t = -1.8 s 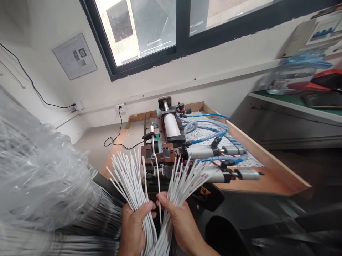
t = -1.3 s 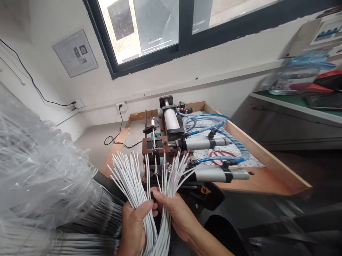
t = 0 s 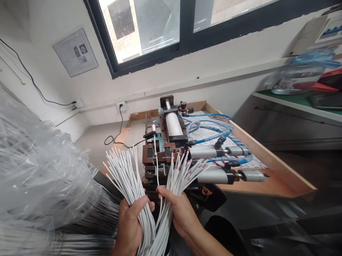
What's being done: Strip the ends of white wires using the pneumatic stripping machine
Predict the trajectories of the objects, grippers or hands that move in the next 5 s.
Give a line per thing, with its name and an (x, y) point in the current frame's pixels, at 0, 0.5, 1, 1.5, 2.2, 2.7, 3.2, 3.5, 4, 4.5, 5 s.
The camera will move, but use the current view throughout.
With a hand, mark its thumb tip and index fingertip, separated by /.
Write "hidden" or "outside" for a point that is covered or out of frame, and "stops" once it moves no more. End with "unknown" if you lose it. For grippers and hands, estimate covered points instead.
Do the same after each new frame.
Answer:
bundle of unstripped white wires: (133, 189) (140, 194) (137, 197) (136, 199) (136, 197) (138, 198) (138, 196) (138, 196) (136, 194) (133, 189) (137, 193)
bundle of stripped white wires: (175, 188) (173, 191) (181, 199) (180, 200) (181, 198) (178, 236) (178, 236) (178, 236) (172, 201) (167, 195) (171, 193)
left hand: (147, 197)/(144, 194) (156, 207)/(155, 198) (152, 208)/(149, 205) (152, 211)/(149, 208) (151, 209)/(147, 207) (154, 213)/(149, 207) (153, 207)/(150, 205) (153, 207)/(150, 206) (150, 203)/(148, 201) (150, 196)/(147, 194) (153, 203)/(151, 199)
right hand: (159, 186)/(161, 192) (157, 193)/(156, 194) (162, 201)/(163, 208) (164, 202)/(165, 210) (164, 200)/(164, 204) (237, 176)/(239, 171) (160, 189)/(158, 196) (159, 185)/(156, 190) (158, 185)/(157, 191) (157, 176)/(157, 183) (155, 185)/(154, 192)

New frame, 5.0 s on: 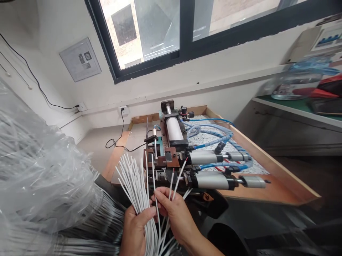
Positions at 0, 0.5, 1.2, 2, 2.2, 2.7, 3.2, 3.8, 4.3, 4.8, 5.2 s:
bundle of stripped white wires: (172, 198) (179, 200) (181, 204) (175, 194) (170, 193) (176, 193) (175, 196) (169, 192) (178, 194) (170, 193) (176, 201)
left hand: (155, 208)/(153, 203) (151, 206)/(149, 203) (152, 211)/(149, 210) (151, 203)/(148, 199) (152, 203)/(149, 199) (152, 201)/(150, 199) (151, 201)/(149, 198) (152, 199)/(148, 195) (150, 198)/(148, 196) (152, 199)/(150, 194) (152, 209)/(150, 205)
right hand: (157, 190)/(155, 197) (161, 191)/(161, 201) (160, 200)/(160, 209) (160, 186)/(157, 191) (155, 188)/(152, 195) (161, 187)/(162, 197) (156, 191)/(155, 199) (153, 187)/(151, 193) (161, 187)/(162, 195) (156, 186)/(155, 194) (159, 196)/(155, 204)

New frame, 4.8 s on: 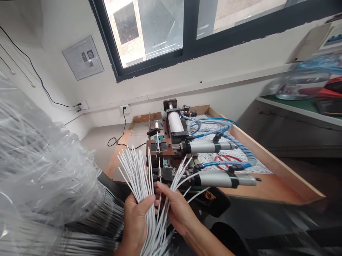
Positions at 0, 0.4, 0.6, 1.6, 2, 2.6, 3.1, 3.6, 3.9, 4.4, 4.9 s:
bundle of unstripped white wires: (141, 189) (140, 198) (140, 198) (141, 199) (141, 197) (140, 196) (142, 196) (142, 197) (143, 197) (143, 199) (143, 195)
bundle of stripped white wires: (173, 190) (178, 199) (177, 196) (175, 197) (181, 196) (178, 196) (175, 191) (183, 203) (185, 204) (172, 196) (179, 193)
left hand: (155, 196)/(152, 190) (154, 206)/(153, 202) (154, 205)/(151, 201) (156, 206)/(154, 203) (155, 205)/(152, 200) (154, 203)/(152, 200) (154, 203)/(153, 200) (154, 205)/(153, 204) (155, 206)/(154, 204) (156, 207)/(156, 201) (155, 203)/(154, 201)
right hand: (158, 183)/(158, 191) (162, 193)/(158, 201) (161, 191)/(158, 198) (160, 193)/(158, 200) (164, 192)/(164, 199) (161, 191)/(161, 197) (160, 187)/(159, 193) (165, 199)/(166, 208) (166, 200)/(167, 210) (157, 196)/(156, 201) (162, 190)/(162, 198)

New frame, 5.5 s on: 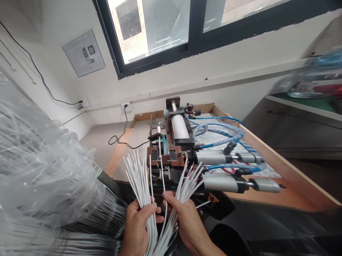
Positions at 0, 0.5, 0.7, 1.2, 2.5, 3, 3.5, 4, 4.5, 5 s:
bundle of unstripped white wires: (143, 195) (143, 195) (142, 195) (144, 196) (134, 179) (137, 179) (146, 196) (145, 203) (143, 199) (144, 196)
bundle of stripped white wires: (182, 195) (182, 198) (182, 197) (180, 198) (182, 190) (179, 187) (181, 195) (185, 202) (185, 201) (175, 194)
left hand: (156, 203)/(154, 200) (155, 204)/(153, 200) (155, 204)/(153, 199) (156, 205)/(156, 202) (145, 182)/(143, 181) (148, 182)/(144, 179) (161, 209)/(159, 202) (158, 210)/(157, 208) (156, 206)/(155, 205) (156, 202)/(156, 199)
right hand: (165, 192)/(166, 199) (162, 195)/(161, 199) (164, 194)/(165, 201) (160, 194)/(160, 199) (163, 186)/(163, 190) (162, 181)/(162, 183) (163, 192)/(162, 197) (166, 198)/(166, 207) (165, 197)/(164, 204) (159, 193)/(159, 199)

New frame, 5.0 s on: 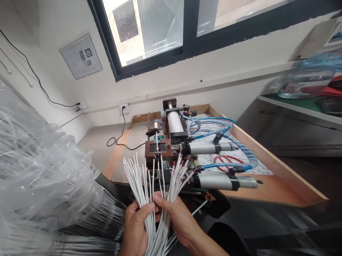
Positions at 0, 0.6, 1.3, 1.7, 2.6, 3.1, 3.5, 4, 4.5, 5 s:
bundle of unstripped white wires: (142, 196) (139, 192) (137, 187) (140, 189) (142, 190) (140, 189) (142, 191) (141, 188) (145, 195) (141, 196)
left hand: (153, 203)/(153, 199) (150, 196)/(148, 193) (148, 191)/(147, 190) (151, 192)/(152, 190) (150, 194)/(150, 193) (149, 191)/(148, 190) (154, 195)/(154, 194) (150, 192)/(151, 192) (157, 202)/(158, 204) (150, 198)/(150, 197)
right hand: (156, 194)/(156, 199) (157, 195)/(156, 198) (161, 191)/(162, 201) (155, 197)/(154, 196) (157, 196)/(156, 198) (160, 192)/(160, 198) (158, 199)/(157, 200) (161, 190)/(162, 200) (161, 195)/(160, 202) (161, 200)/(159, 199)

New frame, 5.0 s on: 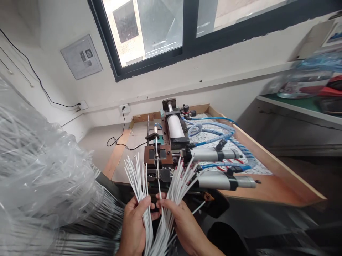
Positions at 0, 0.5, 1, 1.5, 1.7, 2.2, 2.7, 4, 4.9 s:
bundle of unstripped white wires: (141, 195) (139, 191) (138, 187) (138, 185) (137, 183) (140, 183) (139, 187) (140, 199) (137, 198)
bundle of stripped white wires: (175, 195) (178, 197) (175, 190) (179, 193) (178, 188) (171, 190) (178, 193) (177, 202) (182, 251)
left hand: (150, 196)/(150, 196) (148, 193)/(148, 195) (148, 189)/(148, 188) (147, 187)/(146, 187) (147, 185)/(146, 184) (150, 185)/(151, 186) (149, 189)/(150, 191) (147, 200)/(148, 202) (145, 194)/(145, 200)
right hand: (161, 198)/(158, 198) (161, 196)/(161, 203) (159, 190)/(158, 192) (162, 190)/(163, 198) (162, 184)/(164, 194) (155, 191)/(153, 187) (161, 192)/(162, 200) (161, 205)/(160, 206) outside/(142, 231)

